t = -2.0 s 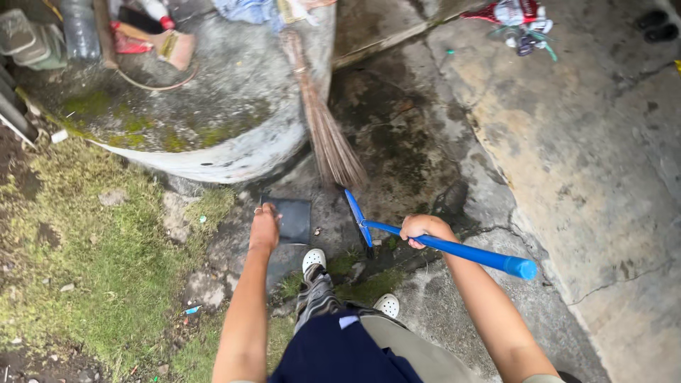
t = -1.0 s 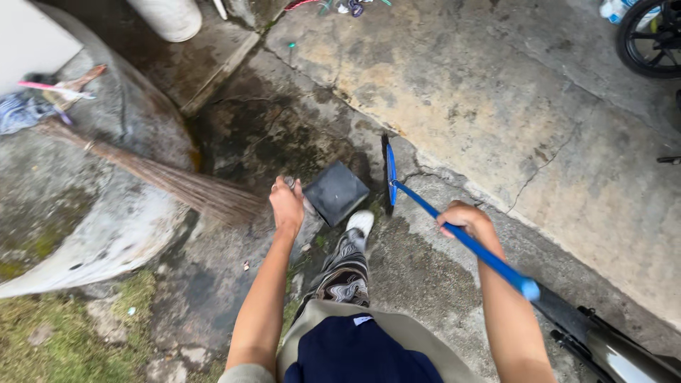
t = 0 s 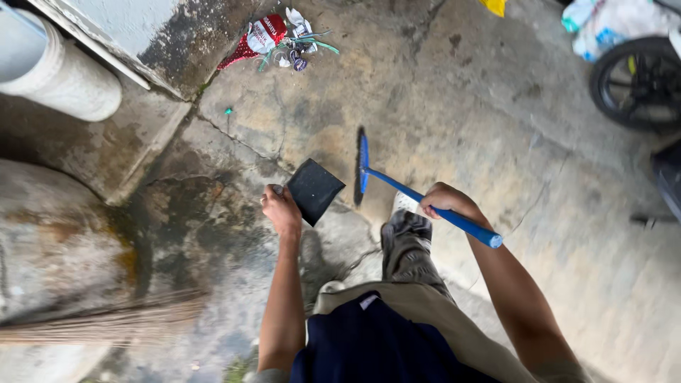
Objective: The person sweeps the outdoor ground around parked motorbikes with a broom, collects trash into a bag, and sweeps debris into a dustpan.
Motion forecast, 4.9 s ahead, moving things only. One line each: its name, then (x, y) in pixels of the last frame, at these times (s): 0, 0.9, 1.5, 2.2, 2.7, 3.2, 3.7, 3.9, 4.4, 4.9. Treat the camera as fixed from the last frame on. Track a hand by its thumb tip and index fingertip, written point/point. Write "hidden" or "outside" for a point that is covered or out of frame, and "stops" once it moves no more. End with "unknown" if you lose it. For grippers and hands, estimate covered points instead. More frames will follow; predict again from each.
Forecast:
blue broom with black bristles: (410, 193) (468, 4) outside outside outside outside outside outside outside outside
black long-handled dustpan: (313, 191) (358, 58) (336, 9) outside (292, 3) outside (265, 7) (267, 7) (271, 21) (277, 16)
red and white plastic bag: (261, 36) (261, 36) (261, 36) (261, 36) (261, 36) outside outside outside (249, 26) (266, 36)
pile of wrappers and green straps: (300, 47) (300, 47) (300, 47) (300, 47) (300, 47) (277, 44) (275, 47) (286, 82) (289, 88) (297, 92)
left hand: (284, 187)/(276, 189) (333, 65)/(332, 72) (342, 32)/(341, 36) (328, 3)/(327, 8) (302, 9)/(299, 14) outside/(271, 3) (270, 8)/(267, 12) (270, 11)/(269, 16) (272, 21)/(268, 29) (278, 15)/(277, 21)
right hand: (423, 205)/(431, 212) (486, 12)/(489, 15) outside outside outside outside outside outside outside outside

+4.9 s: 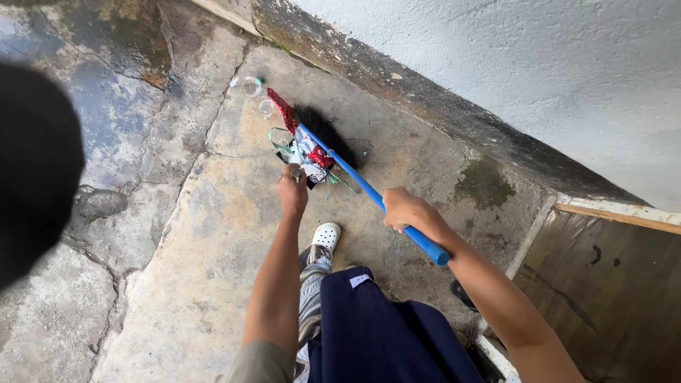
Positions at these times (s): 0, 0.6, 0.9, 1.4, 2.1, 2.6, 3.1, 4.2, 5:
blue broom with black bristles: (356, 178) (343, 268) (284, 361) outside outside outside outside hidden hidden
black long-handled dustpan: (303, 168) (289, 249) (248, 315) outside outside outside outside outside outside
red and white plastic bag: (306, 144) (287, 187) (249, 224) (124, 267) outside outside outside outside outside
pile of wrappers and green straps: (308, 162) (296, 206) (267, 238) (148, 274) outside outside outside outside outside
left hand: (302, 170)/(297, 168) (257, 242)/(254, 243) (196, 314)/(197, 314) outside outside outside outside outside outside
right hand: (390, 221)/(393, 218) (390, 303)/(391, 298) outside/(346, 379) outside outside outside outside unknown

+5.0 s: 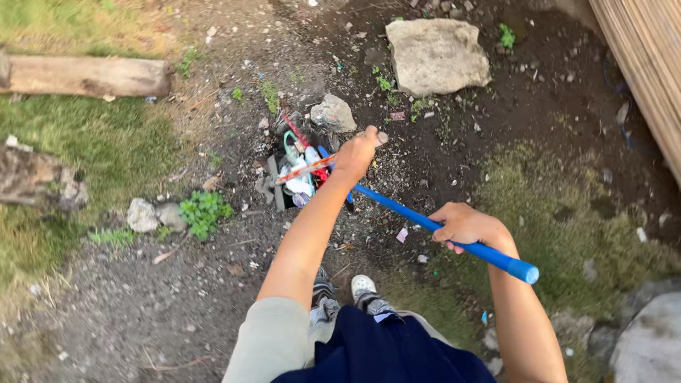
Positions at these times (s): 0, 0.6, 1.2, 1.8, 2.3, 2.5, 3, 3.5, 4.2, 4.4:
blue broom with black bristles: (399, 209) (360, 191) (407, 252) outside outside outside outside outside outside outside
black long-handled dustpan: (293, 181) (250, 109) (303, 153) outside outside outside outside outside outside outside
red and white plastic bag: (317, 166) (329, 158) (329, 158) (329, 158) hidden hidden hidden hidden hidden hidden
pile of wrappers and green straps: (300, 178) (312, 149) (312, 149) (312, 149) hidden hidden hidden hidden hidden hidden
left hand: (368, 140)/(369, 134) (364, 167)/(366, 165) (414, 187)/(419, 183) outside outside outside outside outside outside outside
right hand: (436, 238)/(434, 238) (371, 228)/(373, 226) (411, 294)/(409, 284) outside outside outside outside outside outside outside

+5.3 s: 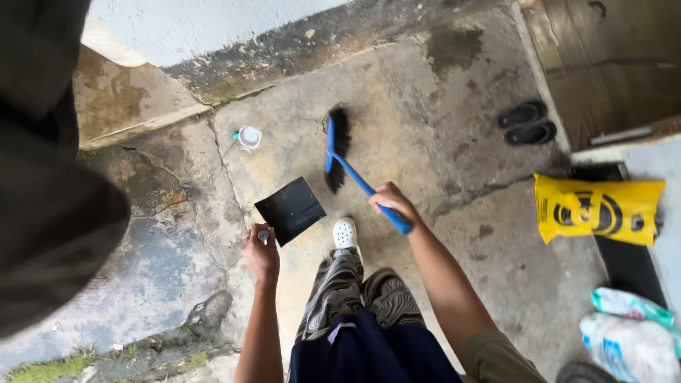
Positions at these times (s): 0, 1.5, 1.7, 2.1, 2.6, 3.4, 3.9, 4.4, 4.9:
blue broom with black bristles: (360, 182) (333, 80) (321, 82) (264, 98) (323, 88) (350, 104) (364, 111) (396, 112) (377, 161)
black long-handled dustpan: (289, 212) (280, 164) (279, 168) (280, 163) (287, 163) (290, 167) (295, 176) (297, 181) (300, 190)
clear plastic cup with white rim: (250, 137) (250, 137) (250, 137) (250, 137) (279, 154) (275, 156) (275, 166) stops
small green bottle cap: (234, 136) (234, 136) (234, 136) (234, 136) (245, 143) (266, 155) (262, 147) stops
left hand: (271, 228)/(267, 230) (282, 187)/(280, 192) (282, 188)/(281, 194) (286, 189)/(283, 195) (294, 192)/(291, 195) (296, 194)/(293, 196) (297, 200)/(293, 202) (310, 203)/(304, 205) (318, 204)/(315, 206)
right hand: (373, 200)/(378, 206) (372, 85)/(371, 84) (374, 82)/(370, 81) (300, 103)/(300, 103) (362, 86)/(366, 85) (398, 99)/(398, 99) (397, 130)/(399, 129) (459, 127)/(444, 119) (429, 162)/(428, 163)

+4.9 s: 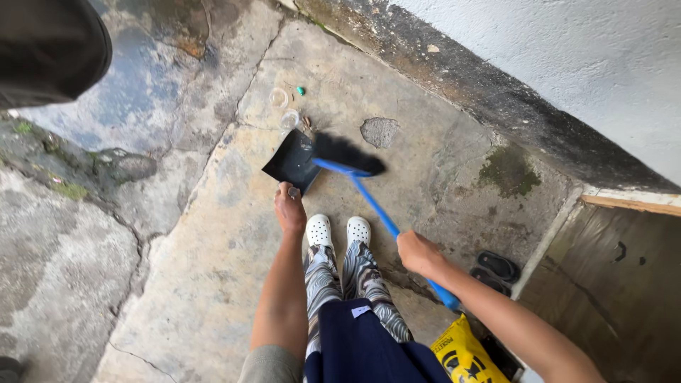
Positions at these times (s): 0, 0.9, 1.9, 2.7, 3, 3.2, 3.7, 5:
blue broom with black bristles: (375, 205) (363, 199) (340, 95) (305, 105) (304, 147) (344, 129) (330, 187) (326, 147)
black long-handled dustpan: (294, 163) (267, 180) (240, 163) (232, 167) (234, 168) (232, 169) (227, 182) (198, 214)
clear plastic cup with white rim: (291, 119) (291, 119) (291, 119) (291, 119) (266, 165) (270, 171) (268, 179) (243, 207)
clear plastic cup: (279, 98) (279, 98) hidden (271, 152) (242, 179) (236, 181) (234, 193) (204, 219)
small green bottle cap: (300, 90) (300, 90) (300, 90) (300, 90) (300, 90) (300, 90) (300, 90) (232, 193)
left hand: (296, 189)/(292, 188) (278, 198)/(273, 198) (242, 183)/(235, 184) (247, 183)/(243, 180) (251, 183)/(242, 178) (248, 188)/(242, 184) (256, 200)/(250, 197) (218, 238)/(211, 236)
right hand: (409, 249)/(409, 248) (407, 229)/(406, 226) (366, 119)/(365, 113) (340, 127)/(340, 122) (360, 161)/(346, 154) (394, 158)/(379, 140) (382, 200)/(381, 196) (375, 168)/(377, 160)

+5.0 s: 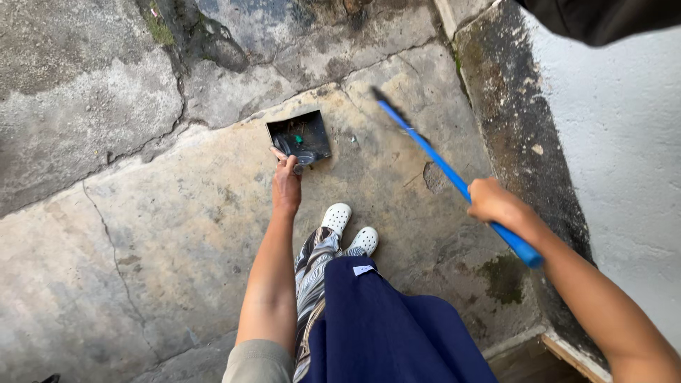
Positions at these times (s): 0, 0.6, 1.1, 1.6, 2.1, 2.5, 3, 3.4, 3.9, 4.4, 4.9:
blue broom with black bristles: (442, 165) (362, 216) (399, 197) (372, 218) (382, 179) (349, 203) (286, 340) outside outside outside outside
black long-handled dustpan: (299, 139) (264, 186) (265, 191) (265, 192) (250, 206) (255, 278) outside outside outside outside outside
clear plastic cup with white rim: (304, 156) (287, 185) (272, 208) (270, 205) (263, 222) (274, 288) outside outside outside hidden hidden
clear plastic cup: (282, 145) (249, 193) (249, 199) (251, 200) (247, 224) (266, 295) outside outside outside hidden hidden
small green bottle cap: (299, 138) (274, 171) (266, 187) (263, 194) (249, 214) (258, 291) outside outside outside outside outside
left hand: (298, 171)/(295, 165) (270, 211)/(269, 201) (265, 219)/(263, 213) (255, 221)/(252, 212) (241, 261)/(235, 263) (259, 331)/(257, 338) outside outside outside outside outside
right hand: (472, 209)/(475, 203) (402, 246)/(398, 237) (426, 233)/(426, 225) (418, 244)/(401, 227) (409, 193)/(404, 194) (372, 194)/(383, 205) (269, 357)/(287, 354) outside outside outside outside

